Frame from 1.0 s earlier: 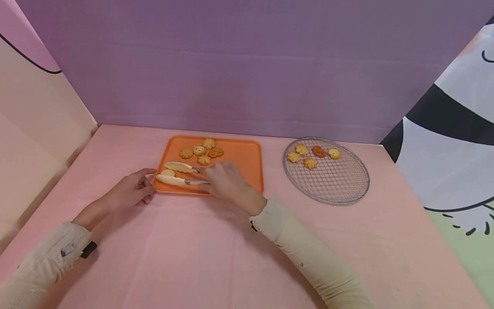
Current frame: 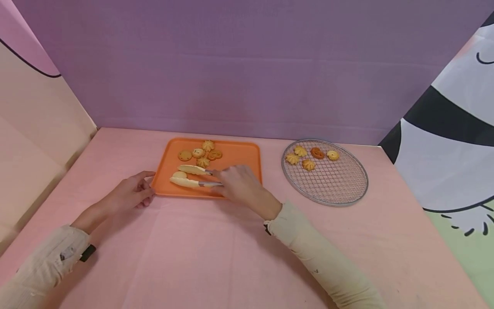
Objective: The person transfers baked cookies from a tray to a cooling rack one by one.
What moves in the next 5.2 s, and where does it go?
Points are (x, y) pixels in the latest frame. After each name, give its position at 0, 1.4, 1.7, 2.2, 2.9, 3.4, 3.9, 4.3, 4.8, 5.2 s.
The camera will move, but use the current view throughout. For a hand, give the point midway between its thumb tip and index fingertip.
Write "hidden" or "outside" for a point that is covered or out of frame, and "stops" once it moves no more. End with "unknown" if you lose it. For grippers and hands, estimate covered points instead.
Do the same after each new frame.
metal tongs with cream tips: (202, 178) (253, 180) (264, 179) (283, 177) (309, 172) (327, 167) (343, 168) (348, 171) stops
pale smooth round cookie: (180, 176) (226, 174) (237, 172) (256, 168) (283, 160) (301, 152) (318, 155) (324, 160) stops
right hand: (221, 181) (271, 186) (282, 184) (301, 185) (326, 180) (343, 175) (357, 176) (361, 179) stops

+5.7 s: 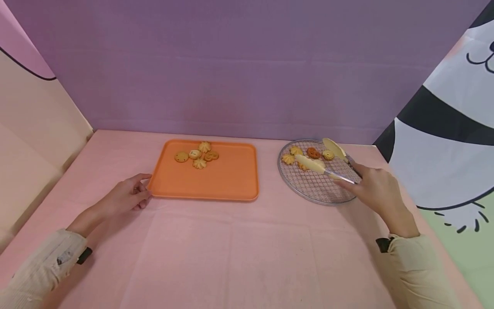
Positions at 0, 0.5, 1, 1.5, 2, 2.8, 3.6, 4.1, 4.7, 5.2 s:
metal tongs with cream tips: (335, 165) (326, 161) (314, 161) (291, 165) (263, 169) (244, 168) (241, 163) (235, 161) stops
right hand: (348, 173) (340, 171) (330, 171) (308, 173) (281, 175) (261, 172) (258, 168) (251, 164) (252, 169) (253, 169)

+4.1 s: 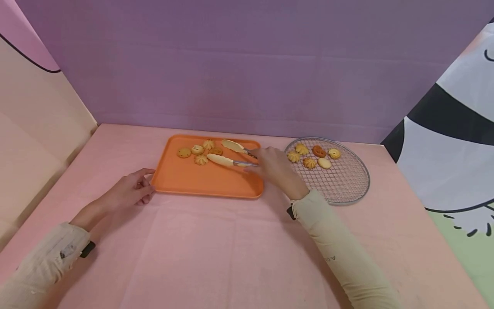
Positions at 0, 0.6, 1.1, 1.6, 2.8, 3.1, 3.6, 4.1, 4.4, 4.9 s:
metal tongs with cream tips: (239, 158) (237, 159) (239, 160) (241, 161) (271, 171) (279, 174) (298, 173) (322, 172) (339, 176) (357, 176)
golden pretzel-shaped cookie: (215, 151) (219, 151) (220, 153) (221, 154) (244, 159) (253, 162) (270, 160) (294, 155) (311, 159) (331, 158)
right hand: (255, 162) (256, 167) (257, 167) (259, 167) (289, 179) (297, 183) (313, 183) (338, 181) (352, 184) (370, 185)

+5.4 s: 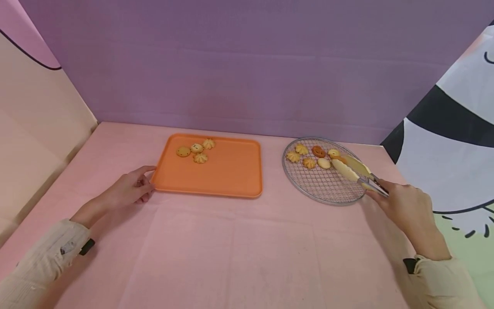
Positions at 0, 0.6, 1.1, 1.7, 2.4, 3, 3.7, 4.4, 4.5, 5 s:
metal tongs with cream tips: (364, 177) (366, 179) (363, 178) (344, 174) (317, 172) (283, 172) (250, 174) (232, 174) (230, 173) (222, 168)
right hand: (375, 187) (378, 190) (376, 186) (360, 185) (333, 182) (301, 180) (270, 178) (249, 176) (248, 175) (240, 173)

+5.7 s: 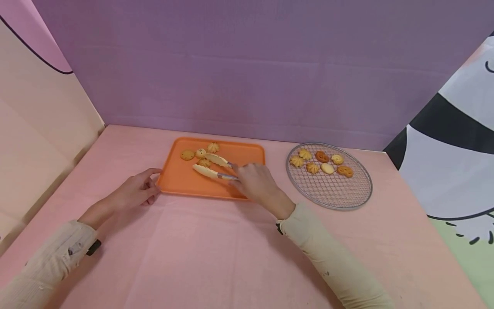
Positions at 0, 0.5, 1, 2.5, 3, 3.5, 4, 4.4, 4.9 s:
metal tongs with cream tips: (224, 171) (224, 171) (233, 173) (262, 182) (282, 184) (303, 185) (323, 187) (329, 189) (329, 191)
golden swirl cookie: (205, 162) (205, 164) (211, 165) (235, 173) (256, 173) (276, 172) (296, 172) (305, 176) (304, 177)
right hand: (241, 175) (243, 176) (249, 176) (279, 188) (299, 191) (319, 192) (338, 195) (343, 198) (343, 199)

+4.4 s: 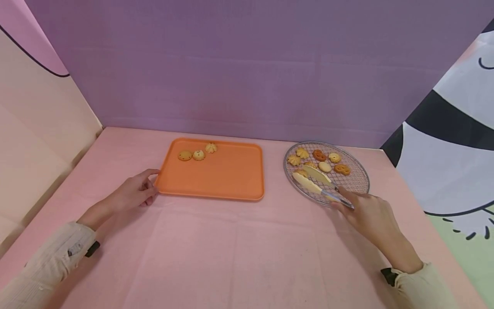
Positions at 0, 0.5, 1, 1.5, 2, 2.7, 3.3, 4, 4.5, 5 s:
metal tongs with cream tips: (326, 187) (326, 189) (326, 190) (321, 187) (309, 182) (277, 178) (248, 173) (230, 166) (222, 159) (218, 159)
right hand: (340, 196) (340, 197) (341, 197) (337, 195) (323, 189) (296, 185) (266, 178) (247, 168) (238, 160) (235, 161)

